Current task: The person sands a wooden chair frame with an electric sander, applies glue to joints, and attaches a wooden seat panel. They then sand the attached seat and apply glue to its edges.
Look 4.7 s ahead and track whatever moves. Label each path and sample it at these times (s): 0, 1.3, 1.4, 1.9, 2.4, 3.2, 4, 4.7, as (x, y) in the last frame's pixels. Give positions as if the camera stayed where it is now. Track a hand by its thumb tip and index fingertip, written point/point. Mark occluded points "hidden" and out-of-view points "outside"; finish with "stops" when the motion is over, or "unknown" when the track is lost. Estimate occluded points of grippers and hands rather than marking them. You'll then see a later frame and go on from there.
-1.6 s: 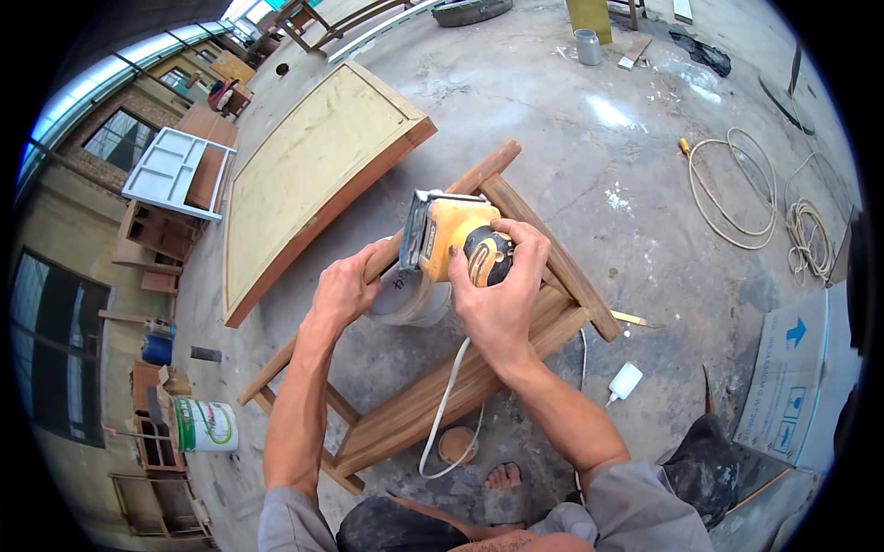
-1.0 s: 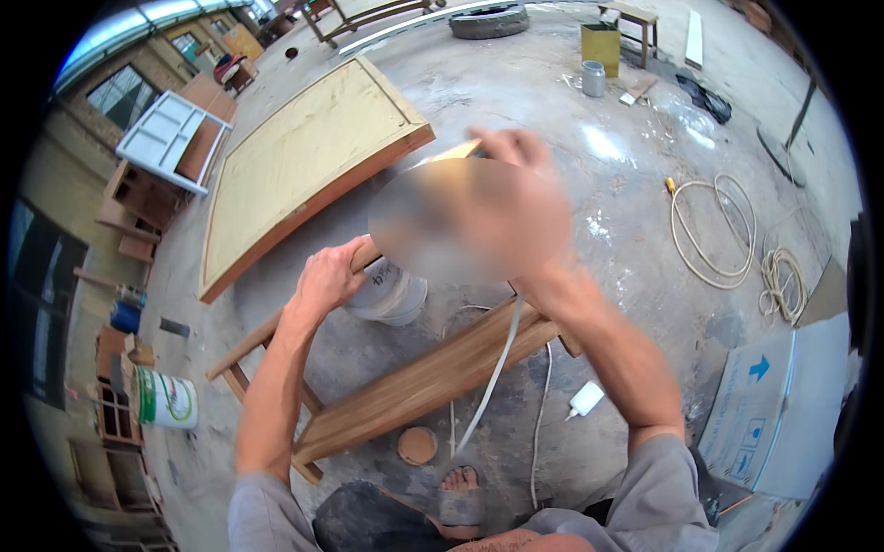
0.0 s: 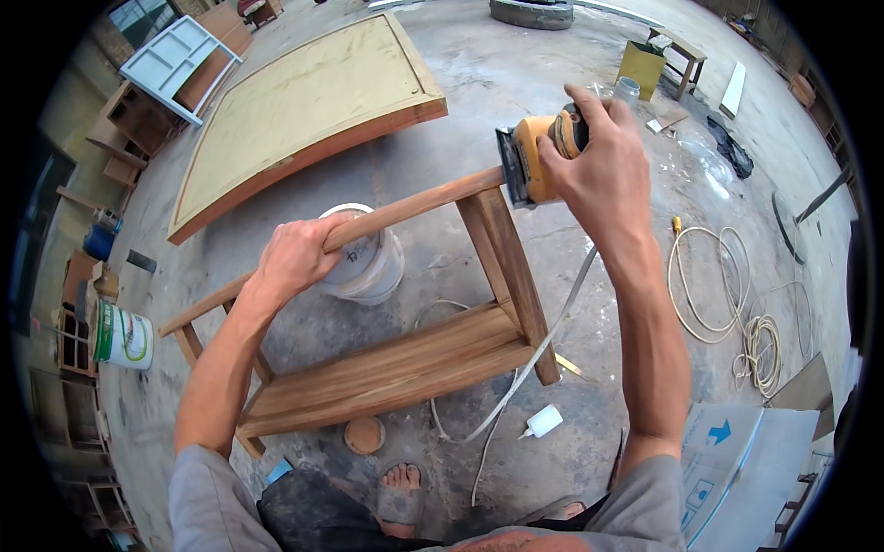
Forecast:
yellow electric palm sander: (539, 159) (490, 168) (506, 152) (567, 142) (545, 133) (546, 161) (623, 388) (640, 368)
wooden bench frame with seat panel: (376, 315) (373, 317) (379, 315) (374, 310) (379, 309) (372, 320) (380, 322) (431, 327)
left hand: (336, 247)/(352, 220) (333, 247)/(353, 220) (336, 246)/(357, 218) (336, 245)/(355, 218) (339, 244)/(359, 218) (326, 240)/(339, 214) (326, 248)/(346, 212) (371, 370)/(390, 339)
right hand: (550, 139)/(574, 92) (508, 153)/(512, 101) (522, 132)/(528, 81) (565, 112)/(569, 71) (565, 93)/(570, 101) (554, 111)/(562, 105) (644, 375)/(665, 351) (664, 359)/(683, 338)

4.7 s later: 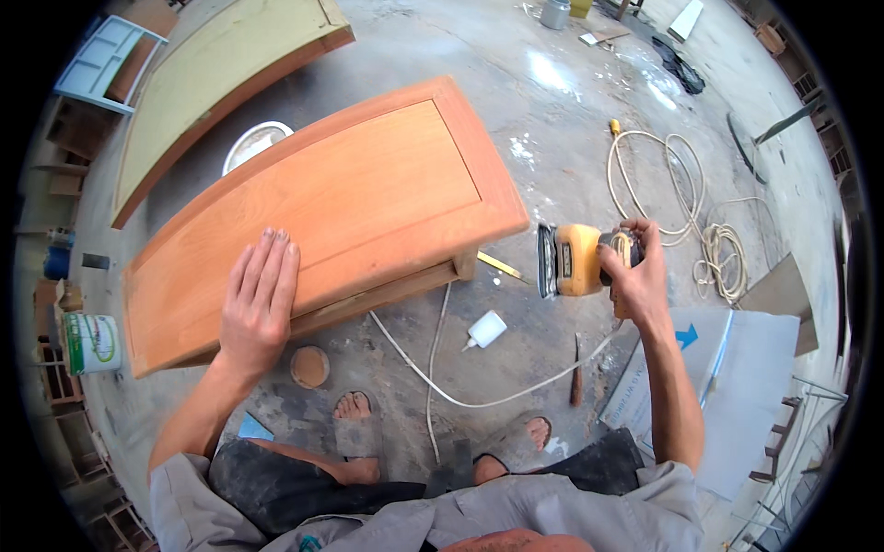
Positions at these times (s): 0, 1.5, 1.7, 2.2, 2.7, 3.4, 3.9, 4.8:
yellow electric palm sander: (580, 261) (548, 210) (582, 305) (571, 279) (572, 268) (577, 295) stops
wooden bench frame with seat panel: (331, 228) (311, 233) (313, 234) (324, 221) (348, 200) (330, 229) (296, 256) (287, 245)
small white glue bottle: (485, 330) (485, 330) (485, 330) (485, 330) (485, 330) hidden hidden (631, 253)
left hand: (280, 282)/(290, 244) (290, 304)/(305, 259) (299, 318)/(307, 265) (494, 282)/(528, 218) (480, 270)/(515, 232) (354, 109)/(347, 130) (362, 130)/(372, 124) (401, 100)/(398, 123)
right hand: (605, 248)/(626, 227) (567, 184)/(578, 145) (609, 284)/(621, 239) (578, 278)/(582, 254) (582, 269)/(591, 247) (485, 346)/(463, 331) (504, 333)/(489, 313) (632, 258)/(648, 230)

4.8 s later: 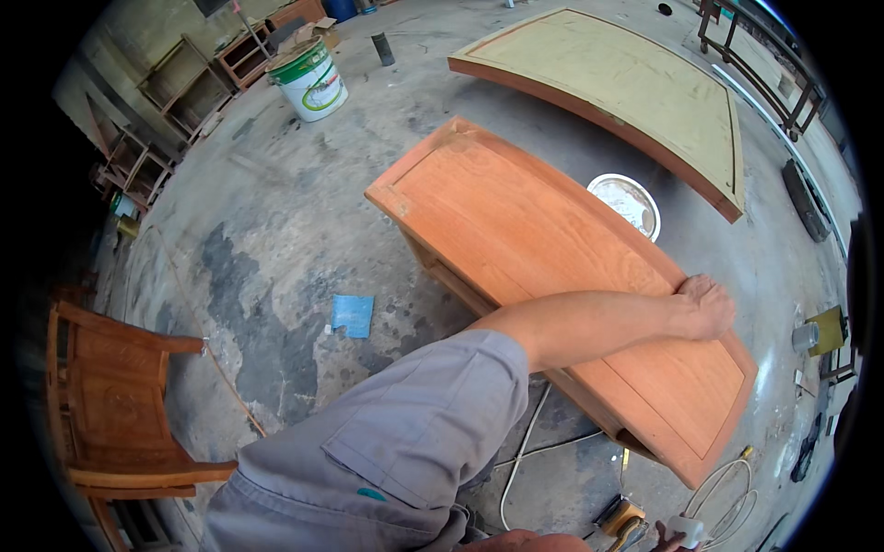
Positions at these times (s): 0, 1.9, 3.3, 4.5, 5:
wooden bench frame with seat panel: (566, 276) (617, 340) (615, 338) (617, 336) (624, 340)
small white glue bottle: (685, 531) (697, 513) (693, 515) (688, 522) (605, 502)
left hand: (723, 318)/(705, 323) (721, 297)/(693, 289) (720, 296)/(693, 288) (720, 297)/(692, 289) (657, 354)/(660, 349)
right hand: (680, 533)/(698, 529) (683, 519)/(686, 508) (680, 518)/(682, 507) (665, 531)/(680, 517) (591, 509)/(605, 503)

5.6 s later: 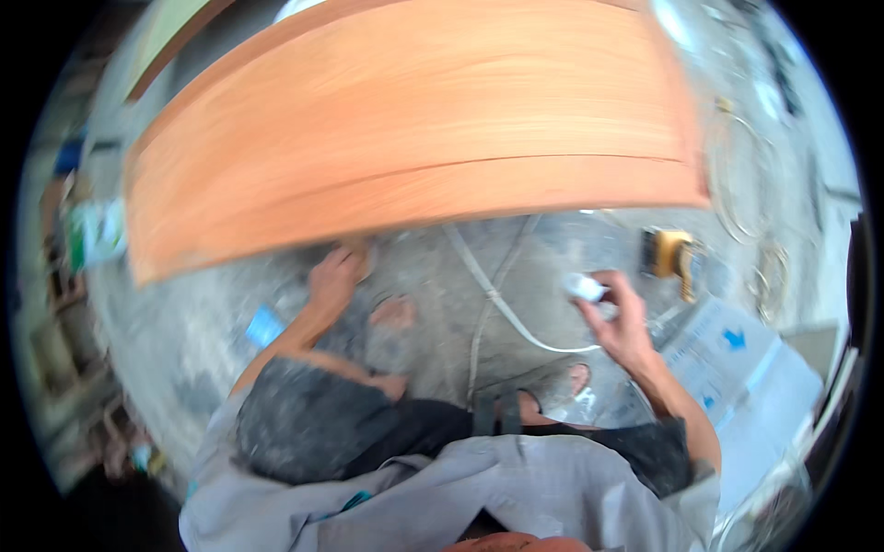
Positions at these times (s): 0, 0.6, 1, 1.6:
small white glue bottle: (586, 288) (570, 283) (574, 272) (580, 272)
left hand: (355, 269)/(358, 261) (356, 297)/(356, 292) (599, 244)/(610, 239) (667, 175)/(692, 175)

